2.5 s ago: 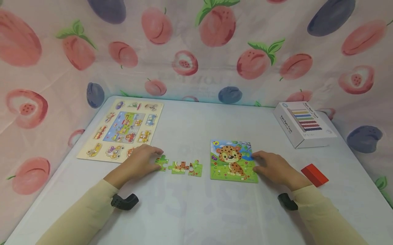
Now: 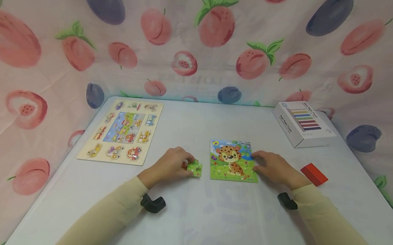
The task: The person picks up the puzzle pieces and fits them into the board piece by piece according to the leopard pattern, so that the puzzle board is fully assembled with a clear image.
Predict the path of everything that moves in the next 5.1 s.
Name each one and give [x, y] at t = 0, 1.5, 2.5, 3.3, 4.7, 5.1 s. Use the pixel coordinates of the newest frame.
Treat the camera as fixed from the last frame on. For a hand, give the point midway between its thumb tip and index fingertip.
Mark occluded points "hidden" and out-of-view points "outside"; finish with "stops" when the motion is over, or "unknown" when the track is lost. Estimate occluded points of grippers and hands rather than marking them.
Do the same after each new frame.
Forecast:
green grass corner puzzle piece: [194, 167] [216, 168] [219, 169] stops
left hand: [195, 168] [219, 170] [221, 169] [222, 169] [221, 169] [218, 170]

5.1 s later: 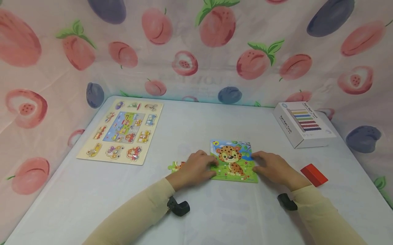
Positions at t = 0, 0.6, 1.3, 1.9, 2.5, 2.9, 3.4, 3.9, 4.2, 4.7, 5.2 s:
left hand: [219, 170] [203, 167] [189, 166] [179, 165] [176, 165] [174, 166] [174, 166] [173, 161] [173, 162] stops

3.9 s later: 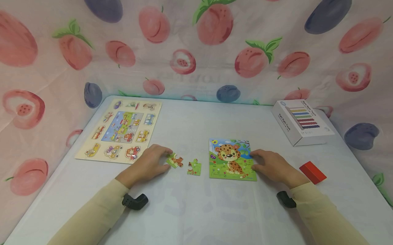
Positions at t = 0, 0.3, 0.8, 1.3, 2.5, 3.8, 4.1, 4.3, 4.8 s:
leopard body puzzle piece: [175, 161] [176, 163] [177, 164] [177, 163] [206, 164] [228, 167] [231, 168] stops
left hand: [172, 160] [172, 161] [174, 162] [175, 163] [202, 165] [229, 168] stops

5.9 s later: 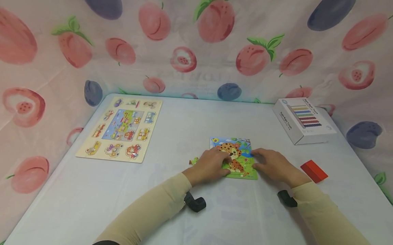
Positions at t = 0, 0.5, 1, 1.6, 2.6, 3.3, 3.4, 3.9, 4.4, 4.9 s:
green leopard tail puzzle piece: [193, 162] hidden hidden [196, 166] [196, 166] [196, 166] [196, 167] [196, 165] [203, 162] [218, 162]
left hand: [232, 167] [227, 165] [213, 162] [200, 164] [197, 165] [197, 165] [198, 165] [199, 164] [205, 161] [221, 162]

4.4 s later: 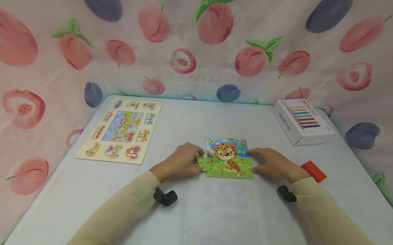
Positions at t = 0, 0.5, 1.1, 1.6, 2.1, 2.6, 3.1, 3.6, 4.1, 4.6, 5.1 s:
green leopard tail puzzle piece: [203, 163] [217, 163] [232, 164] [237, 165] [242, 166] [244, 166] [244, 166] stops
left hand: [204, 162] [220, 163] [233, 166] [238, 166] [242, 165] [243, 164] [243, 166] [242, 166] [242, 167] [238, 165] [232, 166]

